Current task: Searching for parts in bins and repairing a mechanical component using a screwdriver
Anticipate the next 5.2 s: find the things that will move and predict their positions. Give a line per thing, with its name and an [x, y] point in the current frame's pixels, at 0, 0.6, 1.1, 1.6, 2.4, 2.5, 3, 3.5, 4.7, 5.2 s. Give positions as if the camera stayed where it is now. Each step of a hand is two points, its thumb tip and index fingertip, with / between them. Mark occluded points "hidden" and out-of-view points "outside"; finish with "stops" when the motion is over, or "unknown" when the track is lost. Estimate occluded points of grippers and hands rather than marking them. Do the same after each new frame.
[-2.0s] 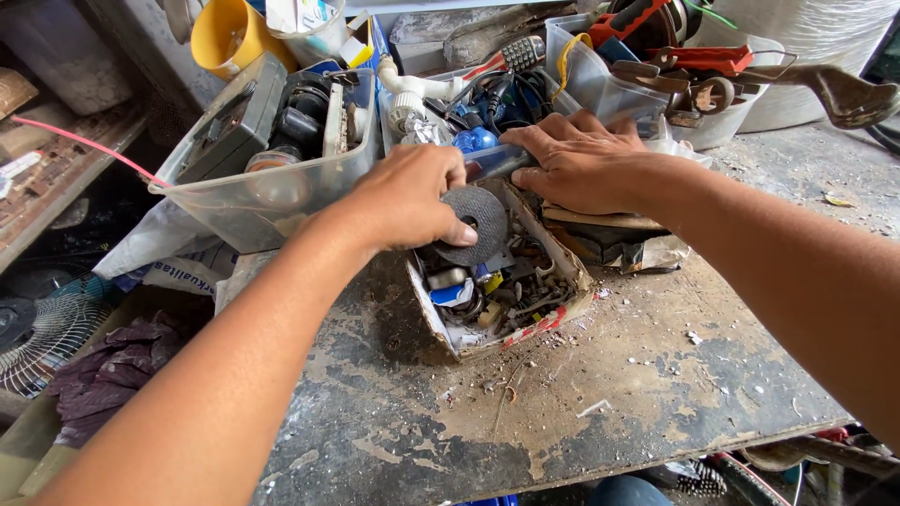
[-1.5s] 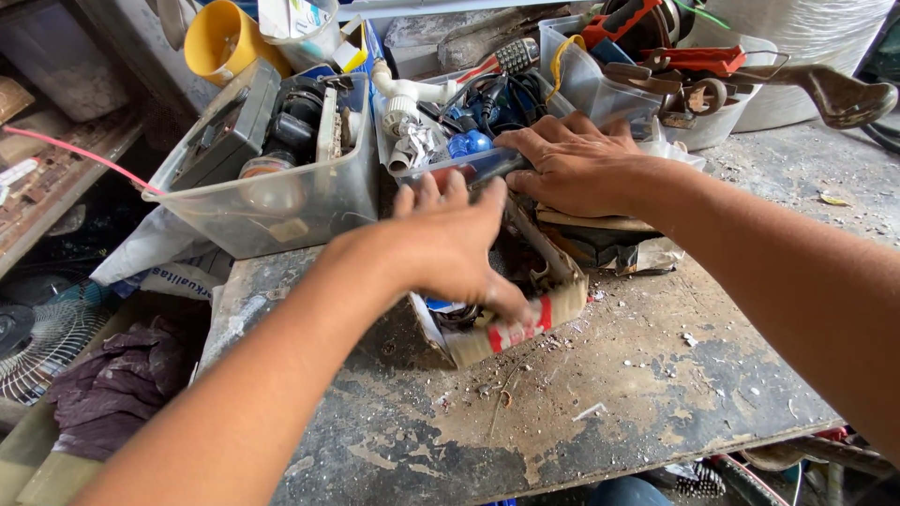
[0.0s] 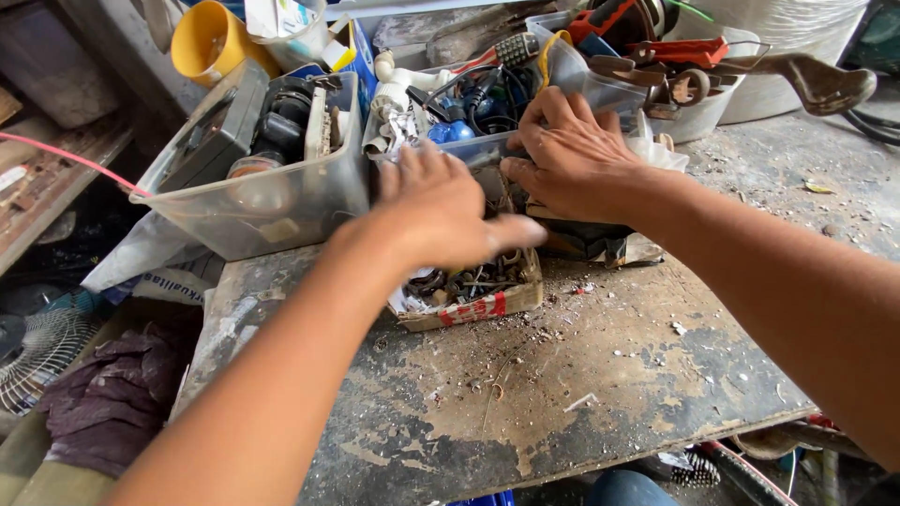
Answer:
white and red cardboard box of small parts: [467, 270] [455, 252] [456, 247] [464, 248] [439, 249] [434, 261] [300, 301] [239, 322] [228, 357] [179, 387]
left hand: [534, 232]/[456, 164] [528, 274]/[474, 228] [484, 254]/[453, 147] [463, 231]/[453, 153] [371, 246]/[364, 228] [363, 261]/[362, 243] [227, 314]/[244, 279] [175, 296]/[196, 272] [298, 226]/[282, 166] [299, 233]/[277, 163]
right hand: [505, 165]/[523, 152] [508, 164]/[526, 154] [510, 164]/[526, 156] [563, 130]/[560, 126] [489, 243]/[492, 235] [479, 248]/[483, 241] [391, 295]/[400, 266] [295, 397]/[305, 308] [312, 398]/[299, 303] [360, 231]/[368, 212]

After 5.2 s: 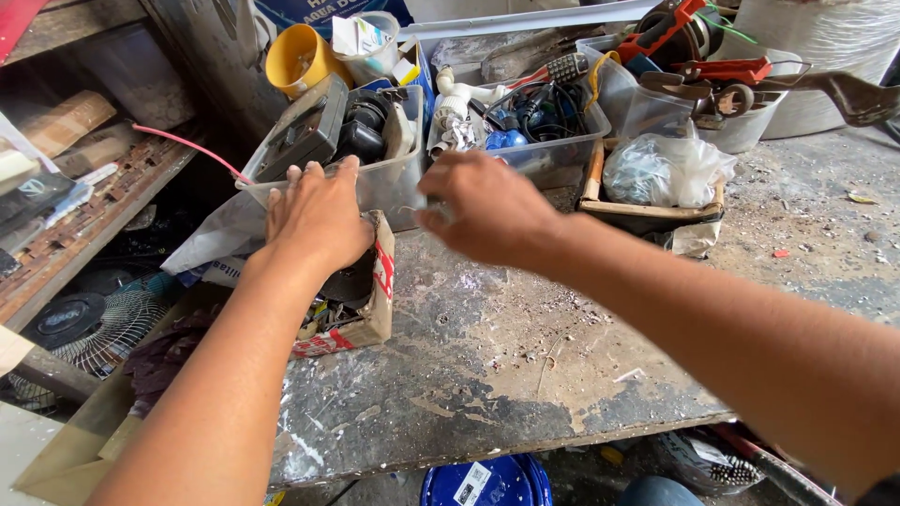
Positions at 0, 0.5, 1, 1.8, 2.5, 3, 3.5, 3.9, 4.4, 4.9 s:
white and red cardboard box of small parts: [342, 292] [342, 292] [342, 292] [342, 292] [342, 292] [342, 292] [342, 292] [331, 299] [328, 292] [319, 286]
small brown box with black tape: [652, 208] [652, 208] [652, 208] [633, 223] [583, 255] [579, 254] [579, 255] [554, 274] [508, 285] [480, 279]
clear plastic bag of small parts: [664, 170] [664, 170] [664, 170] [688, 156] [626, 191] [574, 214] [572, 216] [546, 230] [499, 245] [467, 240]
left hand: [367, 223]/[350, 163] [367, 227]/[349, 158] [373, 225]/[348, 158] [371, 227]/[346, 159] [374, 219]/[345, 161] [453, 256]/[461, 235] [436, 272]/[446, 253] [369, 264]/[366, 249] [375, 290]/[378, 269] [396, 290]/[386, 269]
right hand: [421, 222]/[427, 207] [473, 228]/[475, 152] [484, 233]/[484, 163] [571, 211]/[583, 202] [552, 238]/[535, 251] [592, 205]/[614, 186] [597, 219]/[593, 186] [574, 242]/[560, 208] [520, 253]/[517, 219] [487, 242]/[492, 208]

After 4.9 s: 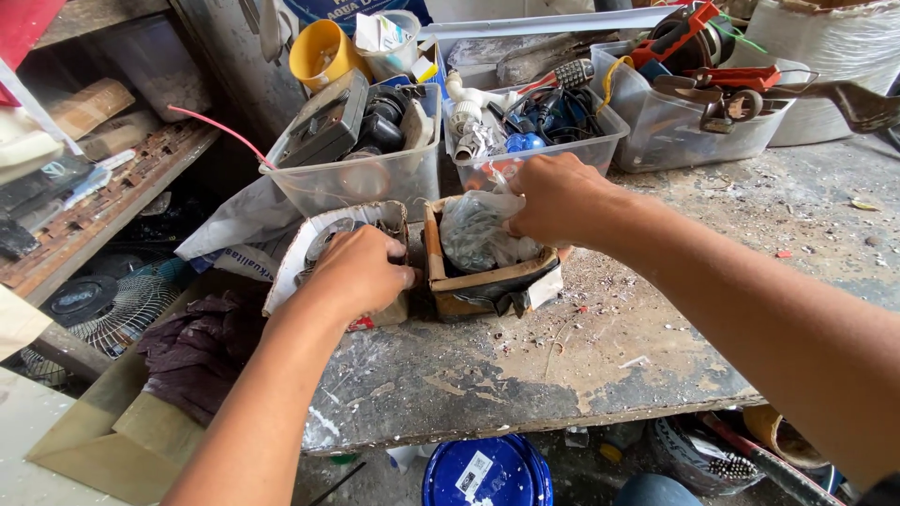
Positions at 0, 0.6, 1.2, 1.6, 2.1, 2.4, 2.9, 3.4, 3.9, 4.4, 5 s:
clear plastic bag of small parts: [481, 229] [478, 225] [465, 221] [462, 224] [463, 222] [489, 218] [524, 207] stops
clear plastic bin of wrenches and tools: [692, 118] [692, 118] [692, 118] [692, 118] [692, 118] [692, 118] [692, 118] [705, 131] [722, 146] [764, 159] [742, 168]
red and black handled tool: [682, 52] [682, 52] [682, 52] [682, 52] [682, 52] [682, 52] [682, 52] [692, 55] [696, 61] [735, 74] [713, 89]
left hand: [410, 276]/[400, 256] [445, 232]/[436, 222] [428, 232]/[434, 242] [447, 233]/[449, 238] [446, 213]/[472, 217] [461, 213]/[470, 236] [545, 152]/[541, 152] [647, 109]/[654, 113] [666, 133]/[664, 134] [705, 167]/[701, 170] [592, 183]/[582, 158]
right hand: [499, 232]/[505, 201] [494, 218]/[499, 192] [455, 250]/[469, 216] [478, 242]/[490, 226] [493, 248]/[493, 235] [488, 234]/[484, 220] [695, 144]/[688, 83] [706, 130]/[695, 115] [699, 162]/[722, 152] [740, 201]/[750, 185] [698, 138]/[723, 129]

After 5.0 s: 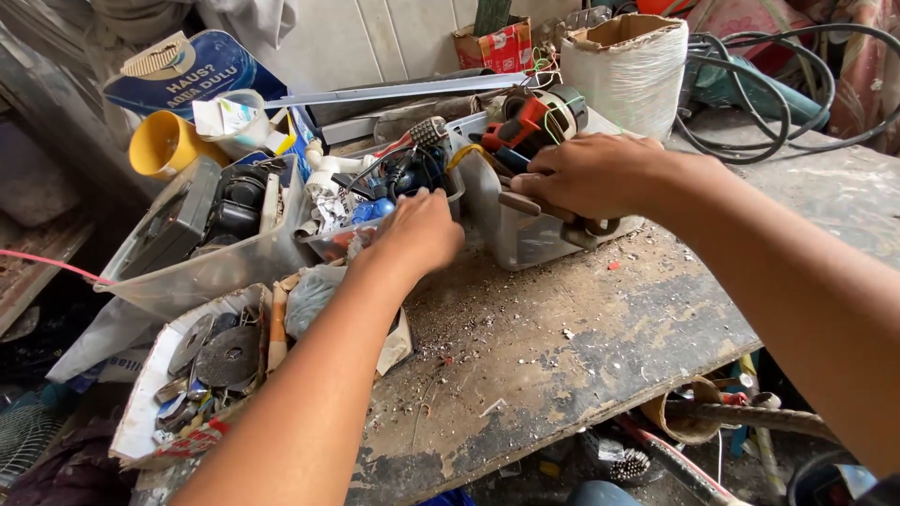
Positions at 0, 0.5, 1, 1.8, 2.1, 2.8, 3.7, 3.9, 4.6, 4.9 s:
red and black handled tool: [517, 135] [517, 135] [520, 133] [521, 128] [530, 126] [544, 121] stops
left hand: [445, 231]/[439, 205] [438, 230]/[428, 197] [418, 211]/[427, 216] [528, 165]/[521, 154] [508, 173]/[508, 160] [503, 182]/[499, 167] [501, 178]/[504, 167] [501, 176]/[504, 167] [507, 175]/[505, 164] [507, 174]/[508, 160]
right hand: [514, 181]/[541, 165] [518, 178]/[531, 178] [563, 170]/[548, 161] [562, 158]/[551, 153] [551, 141]/[545, 90] [569, 73]/[575, 60] [610, 134]/[623, 154] [640, 116]/[612, 126] [628, 84]/[603, 72] [610, 131]/[617, 128]

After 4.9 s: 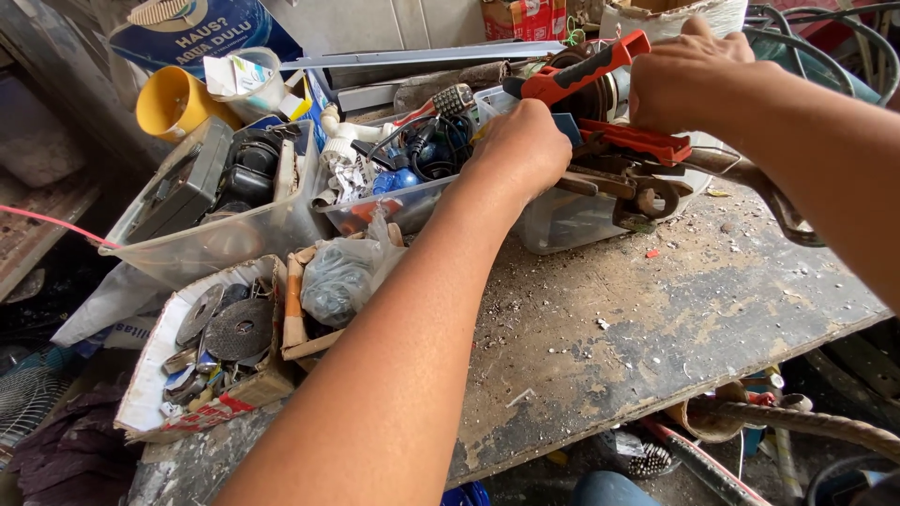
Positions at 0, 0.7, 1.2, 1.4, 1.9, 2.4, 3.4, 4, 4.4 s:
red and black handled tool: [584, 93] [575, 86] [596, 128] stops
bundle of off-white string: hidden [631, 56] [587, 53] [562, 64] [551, 105] [539, 85] [529, 50] [575, 44] [652, 81]
left hand: [542, 147]/[541, 132] [544, 148]/[543, 136] [636, 54]/[614, 53] [567, 40]/[548, 60] [519, 79]/[533, 87] [502, 65]/[522, 75] [507, 40]/[503, 37] [543, 41]/[549, 43] [611, 116]/[601, 84]
right hand: [651, 107]/[658, 104] [621, 86]/[636, 72] [592, 21]/[585, 7] [598, 31]/[590, 37] [598, 131]/[591, 154] [572, 113]/[577, 126] [630, 51]/[631, 61] [612, 70]/[634, 78] [642, 34]/[642, 51]

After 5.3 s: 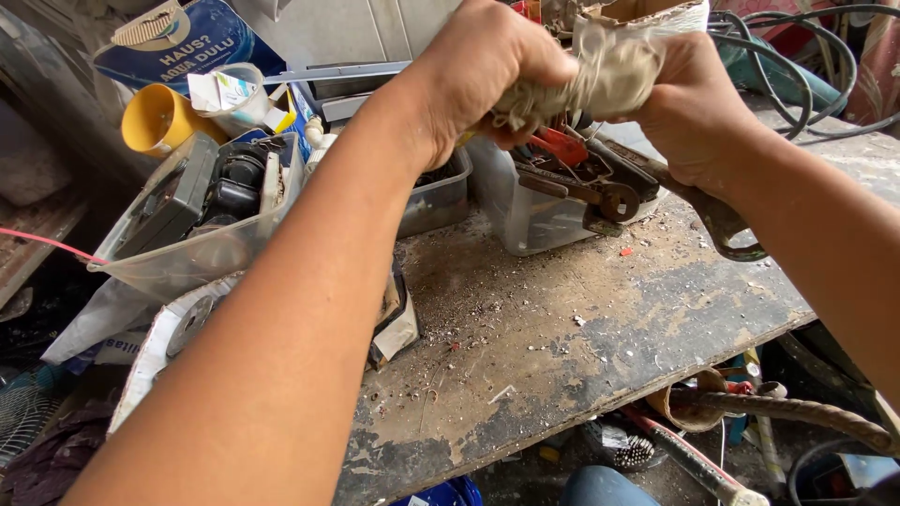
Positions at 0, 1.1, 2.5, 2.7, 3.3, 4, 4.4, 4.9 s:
bundle of off-white string: [584, 79] [550, 70] [591, 44] [588, 33] [571, 85] [560, 101] [561, 77] [603, 74]
left hand: [570, 80]/[554, 93] [544, 73]/[558, 55] [575, 12]/[580, 27] outside/[588, 51] [553, 50]/[555, 42] [567, 57]/[554, 71] [540, 77]/[555, 71] [573, 65]/[565, 78]
right hand: [573, 95]/[581, 86] [562, 90]/[560, 113] [592, 69]/[596, 29] [602, 54]/[593, 24] [564, 114]/[569, 64] [575, 67]/[579, 111] [597, 88]/[576, 27] [619, 22]/[674, 83]

